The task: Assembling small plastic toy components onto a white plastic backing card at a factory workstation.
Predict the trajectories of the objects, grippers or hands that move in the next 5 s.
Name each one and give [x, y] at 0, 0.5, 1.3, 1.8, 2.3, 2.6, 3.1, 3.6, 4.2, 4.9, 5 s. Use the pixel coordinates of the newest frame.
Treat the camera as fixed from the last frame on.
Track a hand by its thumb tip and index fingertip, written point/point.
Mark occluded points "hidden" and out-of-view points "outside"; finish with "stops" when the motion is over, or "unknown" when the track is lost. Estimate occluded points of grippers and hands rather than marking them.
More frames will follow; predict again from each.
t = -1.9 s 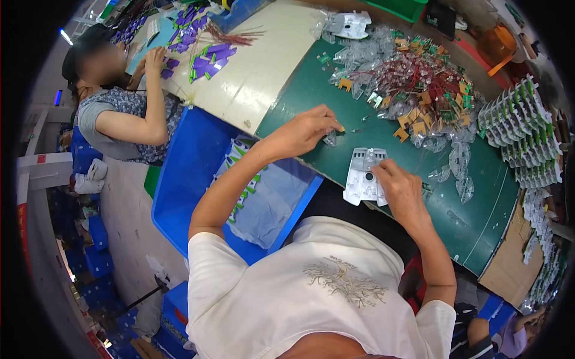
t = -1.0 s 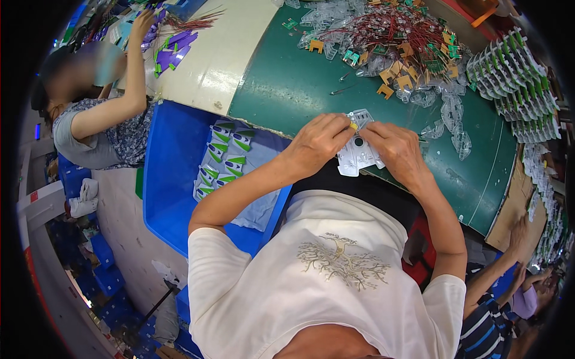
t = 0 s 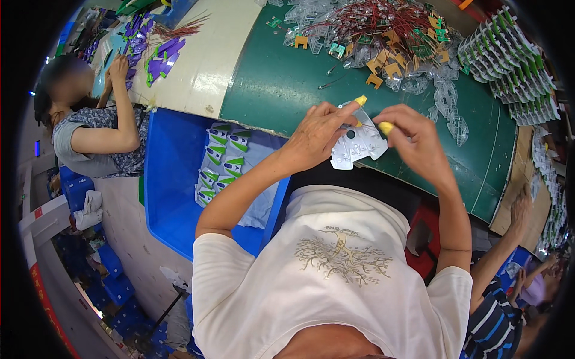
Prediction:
white toy shell with grey panel: [356, 137] [355, 135] [470, 134] [555, 143] hidden hidden hidden hidden hidden hidden hidden
white toy shell with grey panel: hidden hidden outside outside outside [333, 41] [358, 134] stops
small circuit board with red wires: hidden [350, 151] [446, 141] [532, 137] hidden hidden hidden hidden hidden hidden hidden
small circuit board with red wires: hidden hidden hidden hidden hidden hidden [438, 55] [448, 52] [476, 209] hidden hidden
left hand: [342, 133]/[358, 101] [344, 130]/[357, 99] [261, 3]/outside [277, 4]/outside [272, 4]/outside [298, 62]/[316, 49] [326, 145]/[341, 139] [316, 139]/[327, 133] [392, 116]/[397, 105] [391, 151]/[393, 143] [390, 154]/[387, 141]
right hand: [391, 131]/[379, 122] [372, 152]/[366, 141] [474, 159]/[478, 155] [545, 164]/[548, 160] unknown

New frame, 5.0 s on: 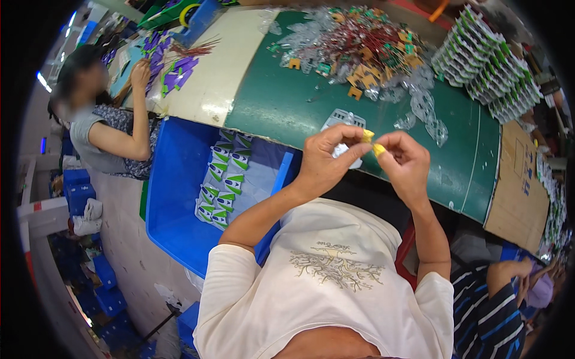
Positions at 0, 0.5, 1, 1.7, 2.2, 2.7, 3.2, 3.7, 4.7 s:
white toy shell with grey panel: [345, 137] [345, 137] [345, 137] [342, 146] [347, 149] [348, 151] [350, 148] [350, 151] [484, 153]
small clear plastic lens: hidden [257, 17] [261, 20] [270, 97] [332, 115] hidden hidden hidden hidden
small circuit board with red wires: hidden hidden hidden [399, 146] hidden hidden hidden [345, 164] hidden
left hand: [368, 149]/[365, 138] [342, 122]/[353, 113] [272, 34]/[262, 19] [287, 113]/[279, 100] [331, 148]/[342, 138] [342, 150]/[347, 137] [344, 148]/[363, 120] [342, 146]/[355, 119] unknown
right hand: [379, 151]/[378, 146] [355, 135]/[353, 126] [377, 150]/[376, 144] [362, 150]/[356, 142] [367, 152]/[358, 140] [365, 150]/[367, 141] [379, 160]/[370, 150] [366, 174]/[361, 162] [493, 174]/[496, 170]

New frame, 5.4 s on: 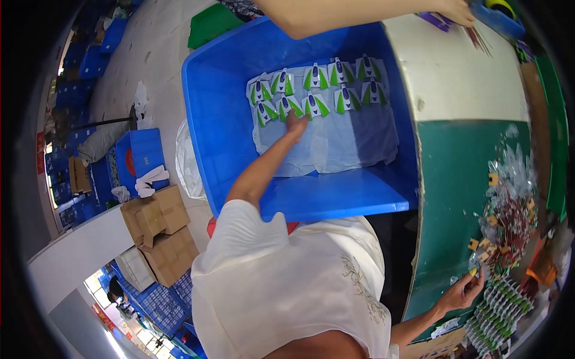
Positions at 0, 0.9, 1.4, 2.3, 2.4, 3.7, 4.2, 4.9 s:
white and green toy shell: [283, 83] [280, 95] [278, 102] [481, 192] [480, 189] [474, 184] [487, 144] [487, 144]
white and green toy shell: [289, 109] [264, 107] [269, 102] [481, 166] [479, 163] [472, 161] [454, 155] [505, 196]
grey plastic panel: hidden hidden hidden hidden hidden [478, 153] [498, 138] [498, 138]
left hand: [308, 114]/[293, 108] [281, 104]/[274, 100] [287, 101]/[266, 98] [472, 185]/[492, 155] [470, 184]/[489, 153] [473, 163]/[479, 144] [440, 126]/[448, 131] [486, 177]/[495, 161]
right hand: [471, 277]/[481, 270] [460, 243]/[466, 234] unknown

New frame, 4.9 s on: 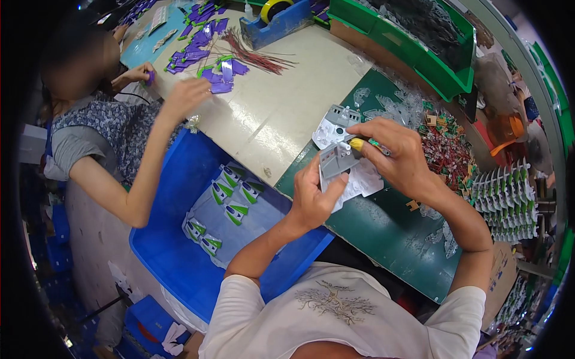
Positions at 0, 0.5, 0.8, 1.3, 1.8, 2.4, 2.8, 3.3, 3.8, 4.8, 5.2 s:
white and green toy shell: [358, 179] [290, 109] [294, 113] stops
white and green toy shell: [221, 191] [221, 191] [221, 191] [221, 191] [221, 191] [221, 191] [221, 189] [270, 227] [367, 144] [343, 137] [343, 137]
white and green toy shell: [236, 213] [236, 213] [236, 213] [236, 213] [236, 213] [222, 202] [219, 200] [251, 236] [306, 216] [347, 179] [354, 178]
grey plastic panel: [338, 160] [284, 87] [293, 95] stops
grey plastic panel: hidden hidden hidden hidden [362, 142] [394, 194] [380, 198] [308, 208] [366, 117] [336, 114] [336, 114]
grey plastic panel: hidden hidden hidden hidden hidden hidden hidden hidden hidden [400, 50] [345, 150]
left hand: [343, 176]/[341, 154] [266, 94]/[271, 97] [251, 113]/[246, 96] [255, 184]/[255, 175] [250, 234]/[238, 229] [234, 190]/[211, 195] [234, 193]/[211, 192] [254, 247]/[274, 201] [293, 220]/[319, 178] [331, 175]/[339, 163] [338, 170]/[345, 149]
right hand: [364, 143]/[356, 127] [423, 38]/[421, 27] [417, 41]/[414, 36] [348, 16]/[342, 13] [379, 134]/[371, 123] [422, 183]/[419, 175] [408, 192]/[403, 184] [328, 201]/[325, 195] [380, 118]/[381, 109] [419, 57]/[414, 50] [369, 170]/[361, 158]

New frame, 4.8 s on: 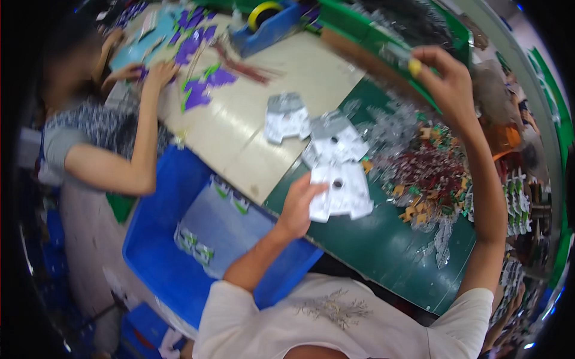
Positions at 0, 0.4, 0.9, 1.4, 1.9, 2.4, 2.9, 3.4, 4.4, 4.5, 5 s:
white and green toy shell: [340, 189] [346, 190] [344, 132] [344, 82] stops
white and green toy shell: [220, 187] [220, 187] [220, 187] [220, 187] [220, 187] [220, 179] [233, 223] [316, 219] [368, 108] stops
white and green toy shell: [240, 203] [240, 203] [240, 203] [240, 203] [242, 194] [227, 189] [232, 233] [284, 230] [320, 202] [324, 203] [335, 188]
grey plastic panel: [397, 57] [338, 161] [342, 107] [335, 73] stops
grey plastic panel: hidden hidden hidden hidden [451, 73] [445, 162] [340, 205] [312, 192] [360, 92] stops
left hand: [324, 186]/[332, 174] [331, 182]/[338, 160] [331, 105]/[327, 119] [274, 212]/[273, 206] [242, 196]/[233, 197] [238, 175]/[219, 181] [227, 237]/[249, 202] [282, 248]/[304, 195] [301, 194]/[321, 186] [308, 196]/[326, 186] [319, 188]/[322, 164]
right hand: [417, 65]/[412, 57] [362, 183]/[353, 172] [399, 41]/[395, 34] [416, 27]/[415, 20] [456, 79]/[453, 59] [447, 170]/[450, 140] [355, 195]/[350, 189] [326, 186]/[321, 177] [395, 29]/[401, 23] [410, 33]/[414, 34] [402, 86]/[394, 54]

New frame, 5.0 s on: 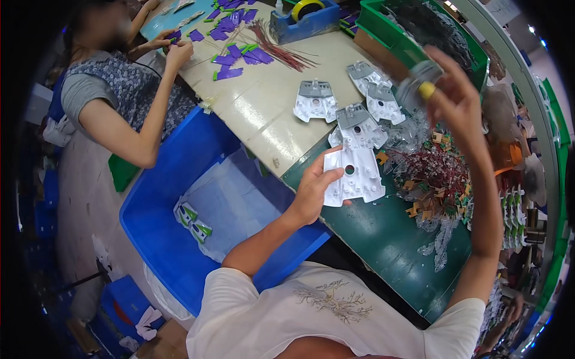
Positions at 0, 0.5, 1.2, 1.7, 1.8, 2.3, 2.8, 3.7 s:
white and green toy shell: [352, 176] [367, 181] [380, 108] stops
grey plastic panel: [418, 84] [354, 161] [372, 92] stops
left hand: [342, 170]/[346, 150] [352, 171]/[355, 158] [362, 135]/[343, 99] [346, 163]/[347, 143] [326, 166]/[325, 148] [264, 178]/[259, 166] [259, 189]/[250, 183] [261, 141]/[254, 143]
right hand: [431, 89]/[427, 61] [378, 156]/[379, 146] [457, 331]/[472, 277] unknown

